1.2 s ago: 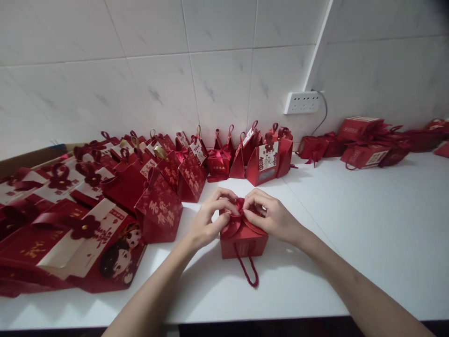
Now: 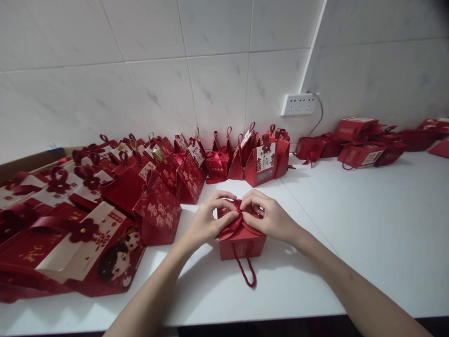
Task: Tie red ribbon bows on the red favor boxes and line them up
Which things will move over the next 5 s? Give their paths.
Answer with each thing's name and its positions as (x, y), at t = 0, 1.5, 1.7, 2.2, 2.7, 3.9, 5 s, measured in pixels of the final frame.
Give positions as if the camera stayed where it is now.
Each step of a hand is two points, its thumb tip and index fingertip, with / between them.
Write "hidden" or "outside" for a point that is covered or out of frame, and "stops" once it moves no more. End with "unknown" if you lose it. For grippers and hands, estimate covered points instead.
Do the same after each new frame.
red square favor box with dark red ribbon: (241, 235) (244, 238) (242, 236) (241, 236) (239, 242) (216, 229) (215, 237)
left hand: (237, 212)/(236, 215) (222, 198)/(227, 197) (209, 185)/(214, 188) (195, 168)/(195, 176) (228, 141)/(226, 151) (248, 147)/(241, 153) (267, 171)/(262, 168)
right hand: (243, 214)/(243, 214) (245, 223)/(253, 222) (245, 223)/(254, 223) (239, 208)/(247, 215) (238, 158)/(238, 173) unknown

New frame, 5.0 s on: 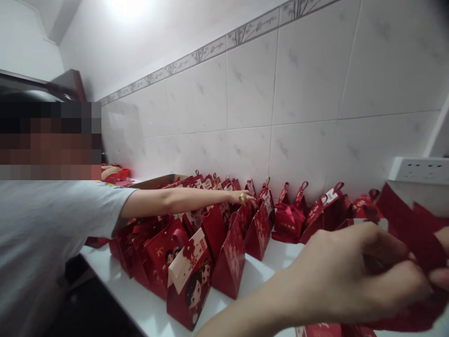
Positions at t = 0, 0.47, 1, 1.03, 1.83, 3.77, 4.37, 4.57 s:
red square favor box with dark red ribbon: (333, 331) outside outside outside outside outside outside outside
red square favor box with pink bow: hidden (271, 165) (271, 165) (271, 165) (309, 245) (296, 206) (297, 194) (295, 196)
red triangular favor box with gold lettering: (257, 232) (257, 232) (257, 232) (257, 232) (257, 232) (257, 232) (257, 232) (299, 252)
left hand: (429, 282)/(413, 272) outside (411, 298)/(405, 302) (391, 282)/(379, 286) (310, 249)/(289, 212) (288, 186)/(274, 180) (307, 210)/(287, 187) (305, 256)/(310, 243)

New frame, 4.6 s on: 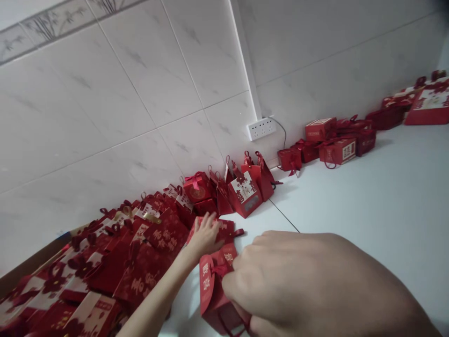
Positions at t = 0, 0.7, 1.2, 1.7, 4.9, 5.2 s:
red square favor box with dark red ribbon: (221, 290) (203, 284) (207, 295) (197, 297) (155, 323) (173, 329)
red triangular favor box with gold lettering: (214, 232) (182, 230) (181, 233) (176, 236) stops
left hand: (220, 232)/(220, 219) (181, 248)/(181, 220) (182, 255)/(182, 239) (211, 251)/(208, 260) (164, 251)/(191, 228) (170, 243)/(190, 242)
right hand: (257, 312)/(263, 313) (258, 300)/(261, 319) (257, 297)/(258, 323) (214, 227)/(221, 232) unknown

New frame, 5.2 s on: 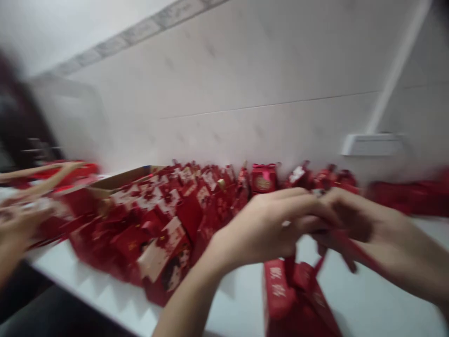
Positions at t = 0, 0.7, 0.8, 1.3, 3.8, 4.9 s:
red square favor box with dark red ribbon: (298, 301) (326, 304) (323, 304) (325, 307) (296, 308) (299, 312)
red triangular favor box with gold lettering: (208, 229) (208, 229) (208, 229) (208, 229) (208, 229) (199, 228)
left hand: (325, 221)/(342, 232) (313, 201)/(320, 210) (311, 197)/(314, 209) (312, 208)/(318, 222) (224, 288)/(222, 297) (226, 245)/(225, 236)
right hand: (314, 233)/(322, 229) (307, 220)/(315, 214) (306, 217)/(312, 209) (307, 222)/(290, 199) outside (343, 307)/outside

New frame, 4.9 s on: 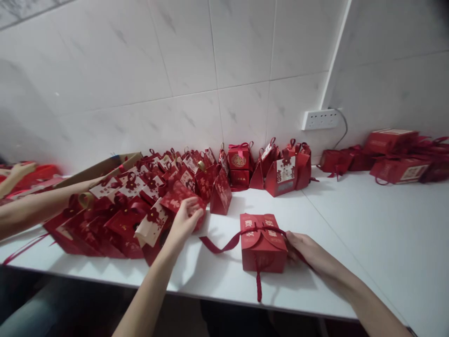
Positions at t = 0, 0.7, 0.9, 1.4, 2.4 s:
red square favor box with dark red ribbon: (263, 243) (264, 244) (264, 243) (265, 243) (271, 255)
red triangular favor box with gold lettering: (184, 203) (202, 206) stops
left hand: (208, 212)/(207, 207) (243, 232)/(236, 251) (244, 229)/(237, 245) (245, 234)/(237, 247) (242, 184)/(248, 199)
right hand: (287, 231)/(290, 256) (291, 227)/(290, 255) (288, 226)/(290, 246) (287, 231)/(295, 243) (293, 196)/(279, 202)

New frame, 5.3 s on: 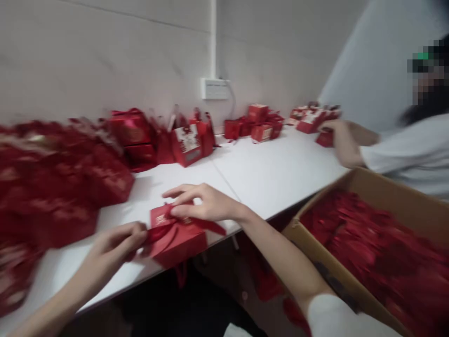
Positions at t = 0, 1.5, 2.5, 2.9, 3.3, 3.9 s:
red square favor box with dark red ribbon: (177, 236) (167, 247) (159, 246) (161, 246) stops
red favor box with cream flap and cartoon couple: (14, 276) outside outside stops
left hand: (150, 233)/(135, 254) outside (133, 233)/(128, 251) (137, 226)/(129, 242) (123, 245)/(129, 246) (129, 244)/(156, 234)
right hand: (169, 215)/(167, 218) (160, 222)/(159, 225) (155, 223)/(153, 234) (157, 224)/(151, 233) (156, 225)/(154, 220) (161, 219)/(150, 220)

